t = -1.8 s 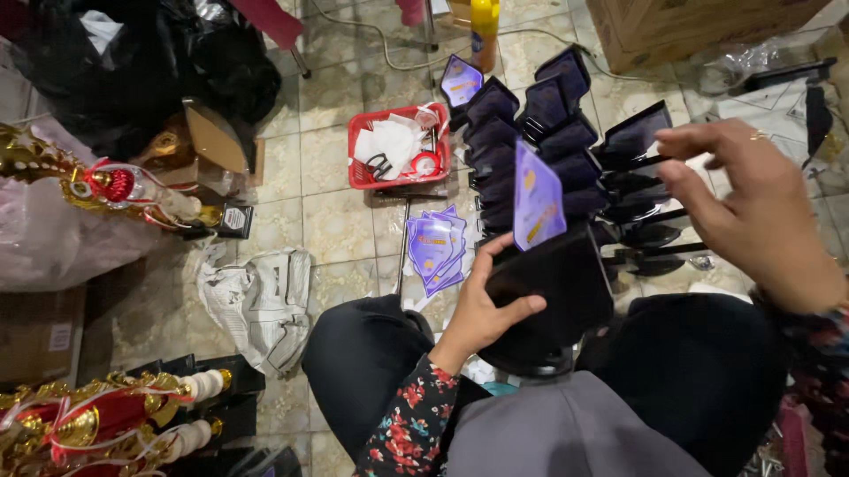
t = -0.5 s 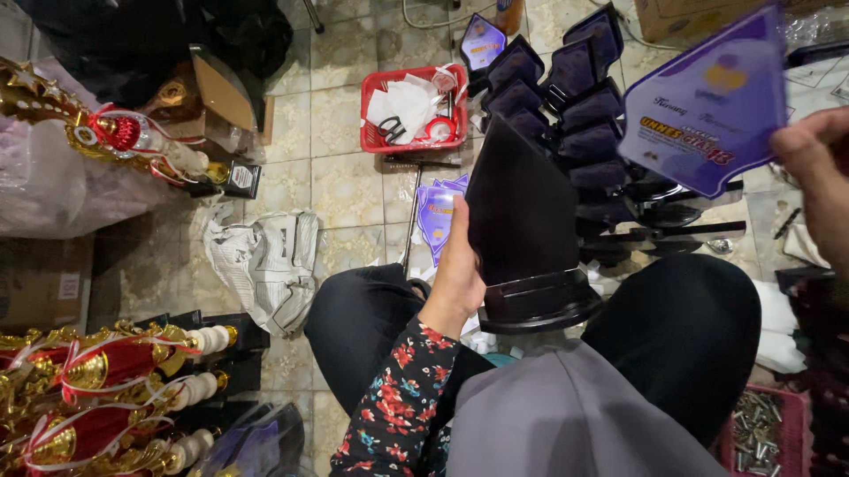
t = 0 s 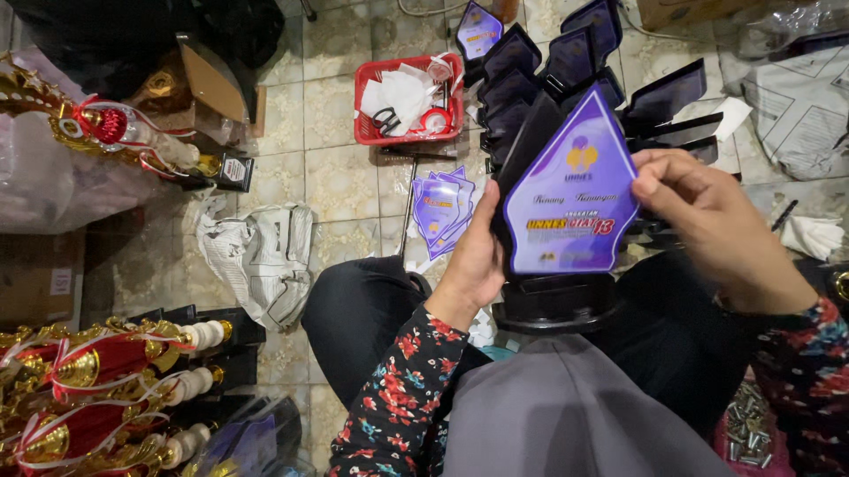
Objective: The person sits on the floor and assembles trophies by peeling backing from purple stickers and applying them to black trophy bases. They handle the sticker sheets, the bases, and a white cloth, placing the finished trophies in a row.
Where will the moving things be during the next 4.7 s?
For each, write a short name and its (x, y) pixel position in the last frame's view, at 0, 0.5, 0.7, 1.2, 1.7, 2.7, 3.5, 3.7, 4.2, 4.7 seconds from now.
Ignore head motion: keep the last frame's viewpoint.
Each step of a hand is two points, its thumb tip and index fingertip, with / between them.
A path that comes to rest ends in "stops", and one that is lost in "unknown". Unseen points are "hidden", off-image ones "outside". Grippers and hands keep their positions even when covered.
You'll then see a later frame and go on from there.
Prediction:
black trophy base: (547, 238) (552, 241) (552, 241) (556, 242) (545, 241) (549, 238) (567, 282) (575, 287) (598, 345) (643, 315)
purple printed sticker: (574, 196) (568, 204) (567, 206) (564, 211) (560, 211) (553, 211) (584, 266) (595, 274) hidden hidden
left hand: (495, 192)/(537, 195) (505, 193)/(543, 197) (505, 195)/(547, 197) (505, 201)/(547, 205) (504, 203)/(543, 207) (493, 209)/(540, 209) (533, 241)/(544, 277) (546, 256)/(532, 287) (540, 347)/(577, 331) (560, 314)/(558, 259)
right hand: (638, 188)/(641, 209) (626, 194)/(630, 206) (624, 196)/(628, 206) (620, 203)/(623, 209) (613, 206)/(617, 213) (605, 208)/(620, 217) (624, 220)/(607, 186) (656, 203)/(625, 207) (628, 388)/(610, 350) (724, 323)/(710, 321)

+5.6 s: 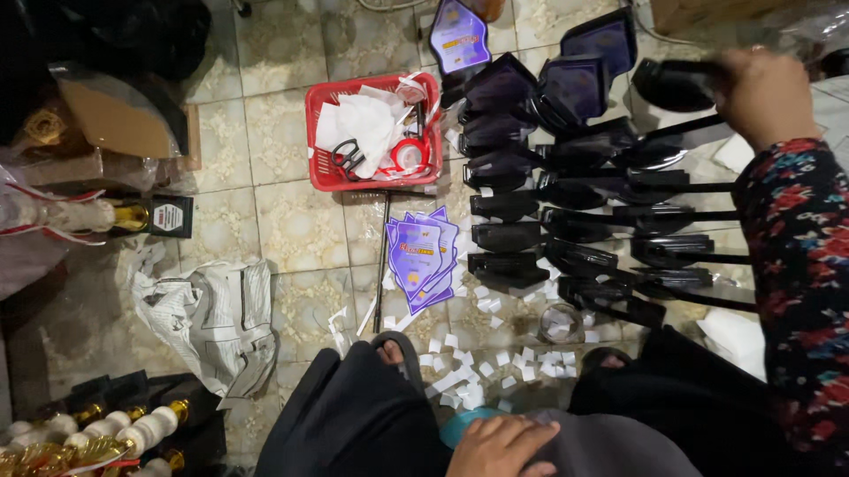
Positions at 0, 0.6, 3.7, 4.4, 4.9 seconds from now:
black trophy base: (683, 83) (668, 103) hidden hidden hidden
black trophy base: hidden hidden hidden (494, 350) (436, 338)
newspaper wrapper: hidden hidden hidden (544, 400) (531, 386)
left hand: (556, 466)/(561, 429) (555, 467)/(558, 430) outside/(568, 457) (473, 352)/(445, 332) (415, 339)/(386, 328)
right hand: (713, 87)/(707, 62) (692, 93)/(691, 60) unknown

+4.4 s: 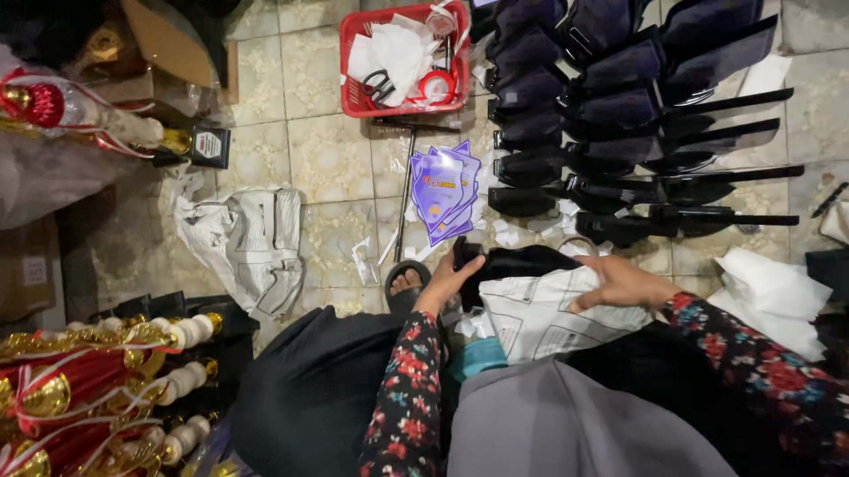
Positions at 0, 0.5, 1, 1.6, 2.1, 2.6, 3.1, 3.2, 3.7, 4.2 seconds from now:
black trophy base: (511, 265) (455, 251) (435, 262) (492, 283) (495, 284) (447, 197) (381, 62) (382, 55) (354, 155) (359, 143)
newspaper wrapper: (557, 311) (545, 306) (530, 277) (546, 254) stops
left hand: (490, 261)/(464, 252) (436, 248)/(407, 244) (416, 252)/(379, 256) (505, 315)/(480, 287) (482, 282)/(445, 267) (436, 195)/(428, 175) (361, 82)/(354, 60) (360, 75)/(351, 55) (338, 169)/(338, 153) (329, 173)/(331, 152)
right hand: (582, 314)/(571, 272) (562, 314)/(552, 285) (532, 272)/(538, 246) (519, 241)/(490, 267) (518, 284)/(515, 270) (488, 255)/(484, 226) (468, 272)/(467, 258) (471, 270)/(469, 258) (460, 210)/(453, 189) (460, 203)/(459, 171)

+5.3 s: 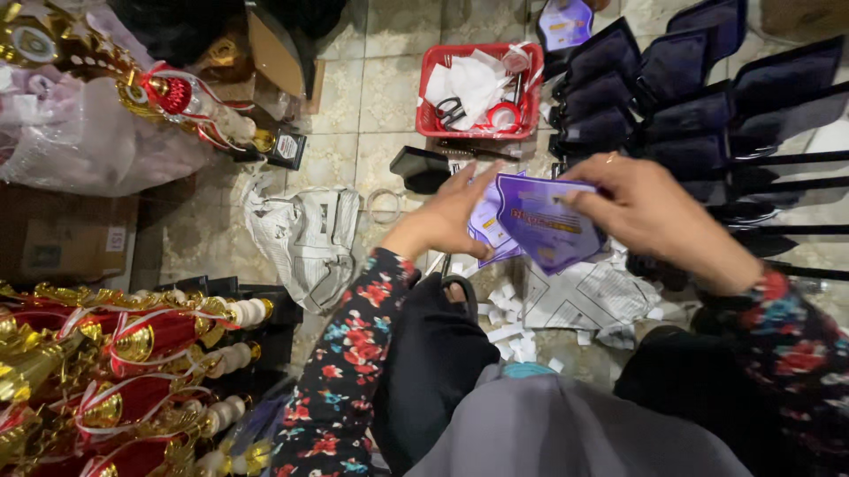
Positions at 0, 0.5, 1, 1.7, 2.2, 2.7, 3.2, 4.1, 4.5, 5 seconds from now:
purple printed sticker: (547, 221) (753, 177) (804, 333) hidden hidden hidden hidden outside outside outside
purple printed sticker: (488, 223) (512, 204) (527, 203) (565, 200) stops
left hand: (500, 267)/(503, 179) (497, 224)/(486, 206) (576, 218)/(584, 215) (611, 260)/(602, 248) (590, 261)/(581, 249) (596, 261)/(589, 249) (571, 252)/(562, 223) (615, 260)/(611, 254) (611, 253)/(614, 247) (616, 249)/(618, 240)
right hand: (571, 205)/(561, 193) (760, 160)/(773, 164) (620, 280)/(619, 289) (637, 333)/(622, 328) (614, 317)/(608, 319) (624, 313)/(632, 300) (649, 307)/(656, 303) (631, 270)/(665, 251) (633, 254)/(660, 242) (648, 239)/(659, 238)

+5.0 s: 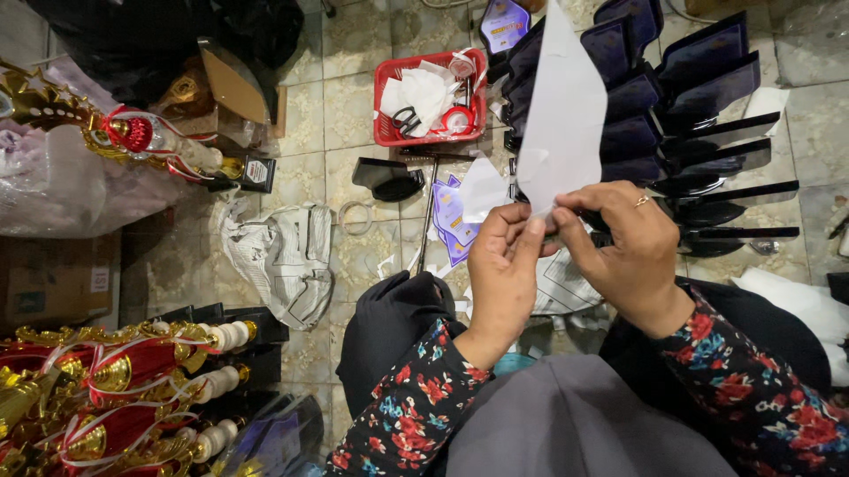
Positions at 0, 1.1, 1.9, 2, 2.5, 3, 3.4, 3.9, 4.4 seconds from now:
purple printed sticker: (562, 117) (554, 108) (551, 108) (555, 108) (572, 118) (562, 145) (484, 131) (570, 160) (595, 173)
left hand: (537, 227)/(539, 218) (535, 222)/(540, 212) (538, 220)/(548, 208) (536, 219)/(546, 207) (535, 224)/(544, 212) (520, 214)/(520, 205) (462, 183)/(454, 175) (533, 215)/(539, 216) (539, 223)/(558, 215)
right hand: (558, 213)/(567, 211) (553, 210)/(560, 204) (563, 199)/(572, 201) (560, 198)/(566, 196) (555, 211)/(566, 214) (533, 236)/(539, 228) (524, 277)/(543, 266) (554, 215)/(577, 205) (567, 218)/(581, 206)

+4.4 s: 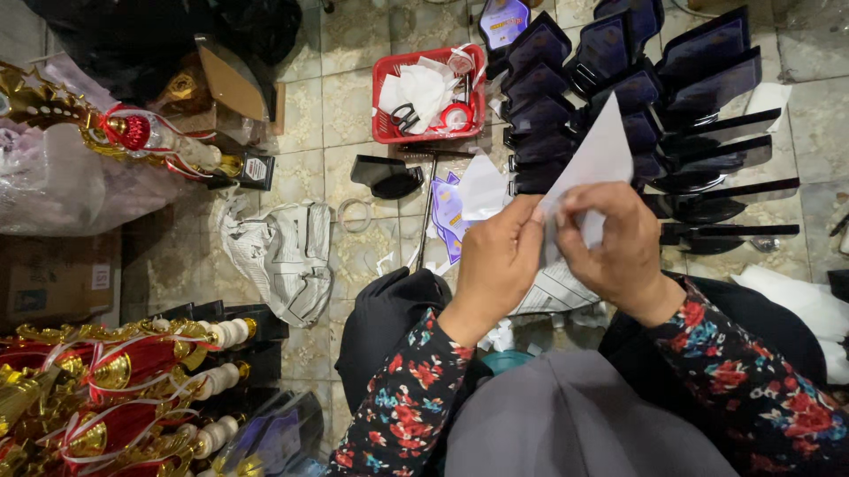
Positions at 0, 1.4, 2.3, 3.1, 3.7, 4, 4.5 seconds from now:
purple printed sticker: (590, 172) (553, 167) (486, 178) (555, 175) (545, 192) (544, 197) (539, 199)
left hand: (534, 223)/(553, 214) (525, 217)/(533, 219) (467, 194)/(455, 173) (538, 271)/(552, 196) (534, 254)/(555, 196) (533, 254)/(551, 200) (522, 235)/(540, 201)
right hand: (562, 218)/(576, 206) (536, 233)/(555, 229) (576, 219)/(598, 225) (601, 193)/(627, 166) (582, 206)/(606, 176) (578, 211)/(600, 183) (579, 212)/(597, 171)

